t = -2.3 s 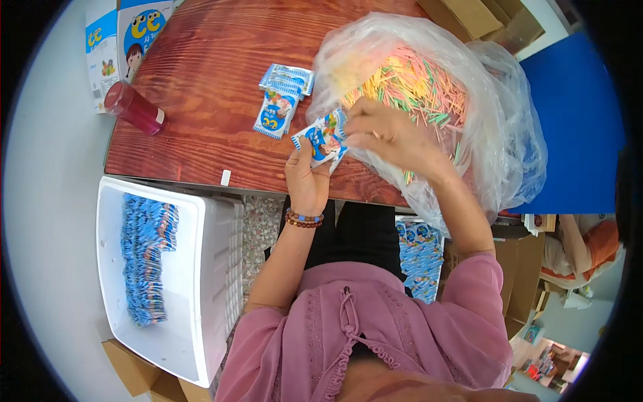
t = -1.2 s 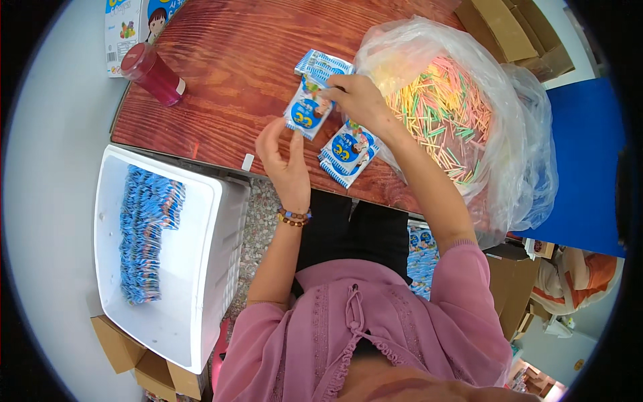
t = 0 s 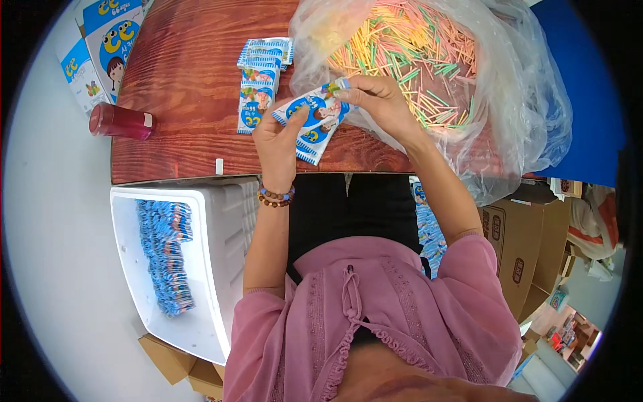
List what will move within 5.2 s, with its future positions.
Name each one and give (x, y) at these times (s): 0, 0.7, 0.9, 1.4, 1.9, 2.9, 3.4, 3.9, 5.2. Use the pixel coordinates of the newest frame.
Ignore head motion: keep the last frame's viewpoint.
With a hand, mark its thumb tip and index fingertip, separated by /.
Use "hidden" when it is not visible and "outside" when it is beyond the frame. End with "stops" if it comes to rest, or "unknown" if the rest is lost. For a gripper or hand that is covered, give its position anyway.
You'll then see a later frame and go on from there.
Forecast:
blue and white candy packet: (311, 105) (345, 116) (350, 121) (352, 126) (360, 124) (350, 119) (341, 118) (339, 122) (352, 126)
bunch of pastel candy sticks: hidden hidden hidden hidden hidden hidden hidden (416, 98) (431, 98)
left hand: (305, 110)/(298, 97) (325, 122)/(324, 111) (329, 124)/(329, 115) (328, 126)/(329, 119) (318, 123)/(326, 117) (312, 125)/(321, 120) (306, 127)/(315, 121) (305, 128)/(312, 120) (311, 125)/(320, 122)
right hand: (340, 101)/(336, 100) (359, 119)/(351, 112) (365, 121)/(356, 115) (362, 121)/(356, 117) (363, 149)/(357, 131) (442, 116)/(442, 108) (408, 115)/(422, 108) (412, 108)/(417, 109) (416, 98)/(413, 94)

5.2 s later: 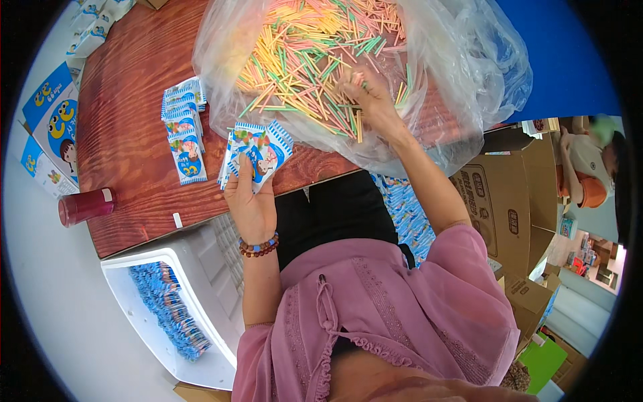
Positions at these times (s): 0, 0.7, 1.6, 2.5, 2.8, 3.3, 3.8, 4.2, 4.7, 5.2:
blue and white candy packet: (266, 153) (281, 130) (280, 124) (275, 127) (271, 129) (264, 130) (257, 126) (257, 137) (273, 128) (257, 140)
bunch of pastel candy sticks: (359, 83) (369, 65) hidden hidden hidden hidden hidden hidden hidden hidden
few green candy sticks: hidden hidden hidden (336, 63) (311, 74) (274, 94) hidden hidden hidden hidden
left hand: (238, 159)/(246, 152) (254, 138)/(265, 134) (258, 130)/(268, 125) (247, 141)/(259, 134) (244, 143)/(256, 135) (241, 143)/(247, 133) (233, 143)/(242, 127) (236, 148)/(243, 135) (247, 145)/(249, 129) (270, 150)/(241, 120)
right hand: (342, 89)/(339, 85) (370, 56)/(359, 55) (292, 117)/(267, 93) (342, 69)/(329, 62) (311, 79)/(304, 75) (276, 108)/(269, 101) (264, 112)/(244, 95) (293, 119)/(287, 117) (289, 136)/(287, 131) (280, 130)/(271, 125)

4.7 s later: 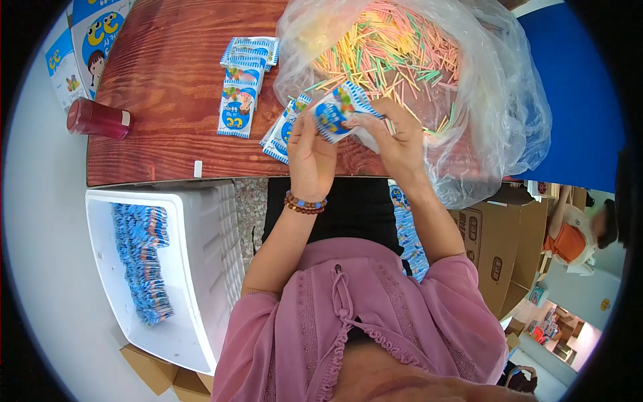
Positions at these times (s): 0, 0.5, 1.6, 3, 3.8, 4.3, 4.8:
blue and white candy packet: (342, 111) (327, 116) (236, 114) stops
blue and white candy packet: hidden (271, 113) (281, 128) (327, 127) (330, 135) stops
left hand: (308, 117)/(315, 104) (334, 129)/(315, 92) (247, 133)/(224, 116) (299, 116)/(304, 111) (301, 121)/(310, 117) (294, 124)/(302, 116) (295, 125)/(302, 115)
right hand: (359, 123)/(357, 118) (358, 114)/(349, 106) (282, 101)/(281, 90) (370, 124)/(368, 112) (396, 100)/(401, 97) (363, 106)/(378, 94) (372, 108)/(378, 91)

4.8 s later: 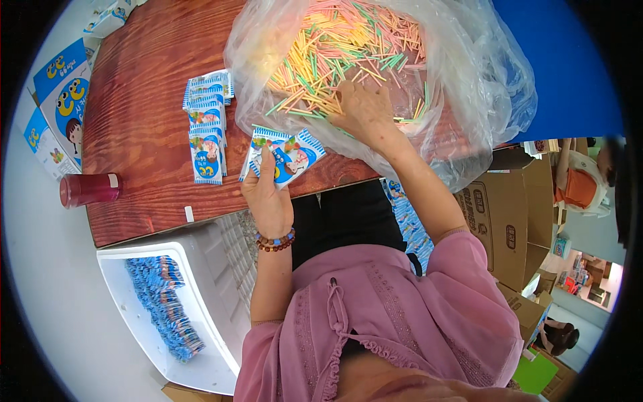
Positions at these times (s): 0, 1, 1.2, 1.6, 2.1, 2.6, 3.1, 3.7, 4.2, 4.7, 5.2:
blue and white candy packet: (296, 158) (296, 157) (296, 159) (291, 160) (295, 157) (298, 157) (314, 128) (314, 134) (312, 129) (281, 124) (241, 131)
bunch of pastel candy sticks: hidden hidden (358, 91) (382, 88) (380, 83) (398, 71) (371, 83) (350, 103) (348, 98) hidden hidden
left hand: (264, 154)/(269, 141) (265, 157)/(270, 145) (263, 158)/(268, 145) (262, 156)/(270, 143) (265, 154)/(272, 142) (270, 151)/(278, 140) (287, 125)/(299, 122) (285, 129)/(298, 121) (283, 129)/(294, 120) (249, 130)/(267, 107) (232, 138)/(233, 124)
right hand: (341, 112)/(344, 93) (345, 110)/(345, 98) (352, 98)/(353, 88) (375, 86)/(370, 81) (375, 85)/(373, 87) (390, 67)/(381, 64) (386, 68)/(369, 64) (359, 98)/(349, 92) (338, 105)/(326, 99) (299, 89)/(267, 84) (248, 126)/(248, 121)

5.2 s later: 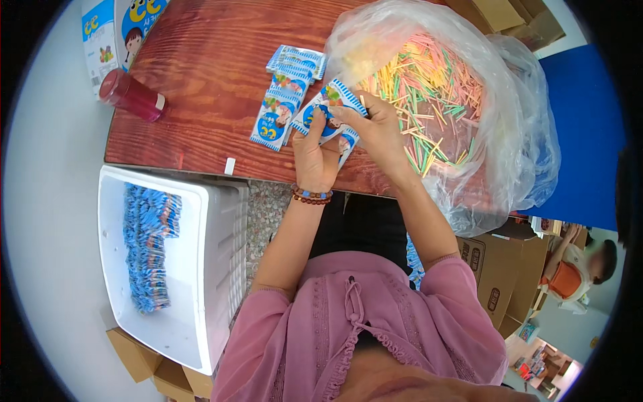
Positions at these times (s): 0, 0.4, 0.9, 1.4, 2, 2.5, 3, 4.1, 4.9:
blue and white candy packet: (330, 112) (276, 128) (273, 124) stops
blue and white candy packet: (346, 144) (346, 144) (328, 145) (337, 147) (344, 140) (358, 147) (380, 147) (374, 148) (372, 151)
left hand: (316, 114)/(320, 102) (256, 149)/(243, 137) (319, 159)/(302, 152) (311, 148)/(304, 147) (320, 142)/(320, 137) (321, 144)/(328, 141) (330, 140)/(341, 138) (327, 143)/(337, 139) (325, 145)/(333, 139)
right hand: (338, 110)/(338, 106) (285, 117)/(288, 122) (342, 133)/(349, 120) (340, 124)/(340, 113) (354, 139)/(360, 141) (364, 148)/(365, 151) (366, 171)/(362, 149) (462, 115)/(460, 102) (458, 96)/(463, 99)

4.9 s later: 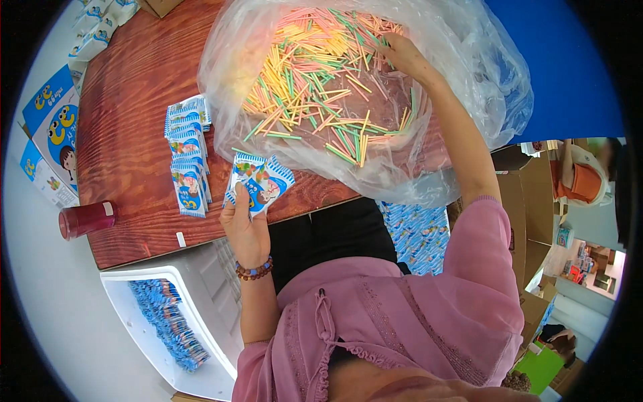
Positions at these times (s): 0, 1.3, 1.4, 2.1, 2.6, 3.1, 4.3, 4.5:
blue and white candy packet: (267, 187) (269, 186) (266, 187) (263, 186) (261, 183) (294, 147) (284, 150) (282, 147)
bunch of pastel candy sticks: hidden hidden (386, 50) (375, 78) (378, 74) (353, 92) (316, 123) hidden
left hand: (238, 189)/(244, 177) (239, 190)/(245, 177) (238, 191)/(244, 177) (237, 190)/(243, 177) (233, 189)/(242, 178) (263, 157)/(275, 151) (257, 156)/(264, 145) (255, 155)/(261, 142)
right hand: (376, 48)/(384, 47) (378, 48)/(380, 43) (377, 51)/(376, 46) (367, 76)/(363, 75) (374, 73)/(361, 71) (372, 73)/(352, 67) (308, 126)/(291, 111) (305, 124)/(276, 109)

